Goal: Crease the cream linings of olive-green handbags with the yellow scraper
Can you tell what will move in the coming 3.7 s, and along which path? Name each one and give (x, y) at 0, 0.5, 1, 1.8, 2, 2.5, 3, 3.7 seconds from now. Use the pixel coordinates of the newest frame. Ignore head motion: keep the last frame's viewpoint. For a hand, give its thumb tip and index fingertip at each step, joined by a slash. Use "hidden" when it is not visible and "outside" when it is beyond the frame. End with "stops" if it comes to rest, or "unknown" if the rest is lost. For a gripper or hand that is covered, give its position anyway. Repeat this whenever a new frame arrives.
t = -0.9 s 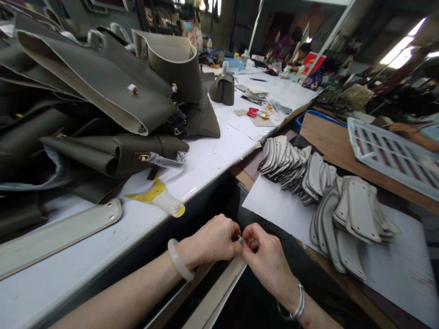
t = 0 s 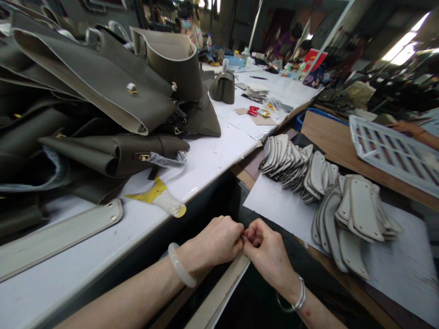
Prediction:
olive-green handbag with cream lining: (214, 295) (204, 290) (201, 286) (201, 292) (203, 291) (205, 288) (204, 293) (205, 301)
left hand: (236, 239)/(237, 244) (237, 243)/(241, 244) (237, 238)/(242, 241) (237, 240)/(242, 228) (237, 239)/(243, 230) (242, 246)/(243, 230) (238, 244)/(245, 231) outside
right hand: (248, 240)/(250, 240) (246, 240)/(249, 238) (245, 239)/(249, 237) (247, 242)/(244, 245) (242, 239)/(244, 248) (241, 238)/(243, 246) (240, 245)/(246, 247) (236, 240)/(246, 246)

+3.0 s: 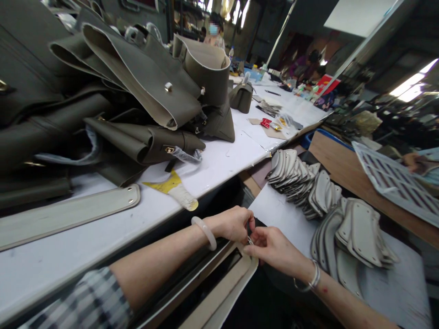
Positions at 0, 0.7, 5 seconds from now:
olive-green handbag with cream lining: (209, 286) (207, 295) hidden
left hand: (246, 244)/(252, 233) outside unknown

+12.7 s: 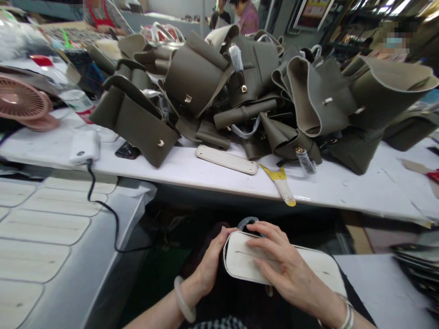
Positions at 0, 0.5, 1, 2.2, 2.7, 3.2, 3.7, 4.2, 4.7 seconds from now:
olive-green handbag with cream lining: (255, 292) (251, 293) (249, 294) (255, 299) (252, 299) (249, 299) (244, 302) (241, 302) (239, 301)
left hand: (225, 227)/(242, 232) (225, 225)/(242, 229) (226, 226)/(237, 232) (238, 249)/(239, 245) unknown
right hand: (260, 257)/(247, 246) (256, 258)/(241, 255) (240, 261)/(229, 255) (241, 260)/(231, 256) (241, 259)/(230, 255) (240, 258)/(226, 252) (239, 259)/(226, 254) (241, 261)/(229, 247) (243, 260)/(229, 245)

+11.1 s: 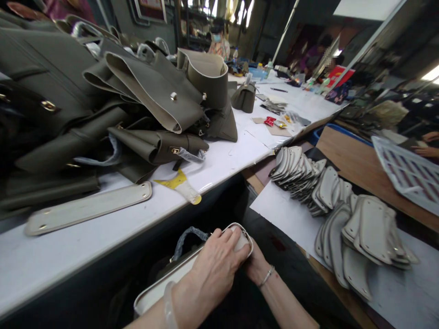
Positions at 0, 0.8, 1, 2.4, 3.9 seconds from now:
olive-green handbag with cream lining: (184, 261) (177, 264) (176, 263) (210, 283) (198, 291)
cream oblong panel with attached olive pocket divider: (192, 273) (213, 272) (213, 272) (209, 273) (203, 276)
left hand: (237, 262)/(249, 249) (234, 247)/(240, 242) (230, 246)/(240, 243) (231, 243)/(241, 242) (214, 241)/(222, 238)
right hand: (234, 229)/(232, 235) (242, 234)/(240, 244) (244, 234)/(246, 246) (242, 230)/(236, 230) (209, 216)/(207, 230)

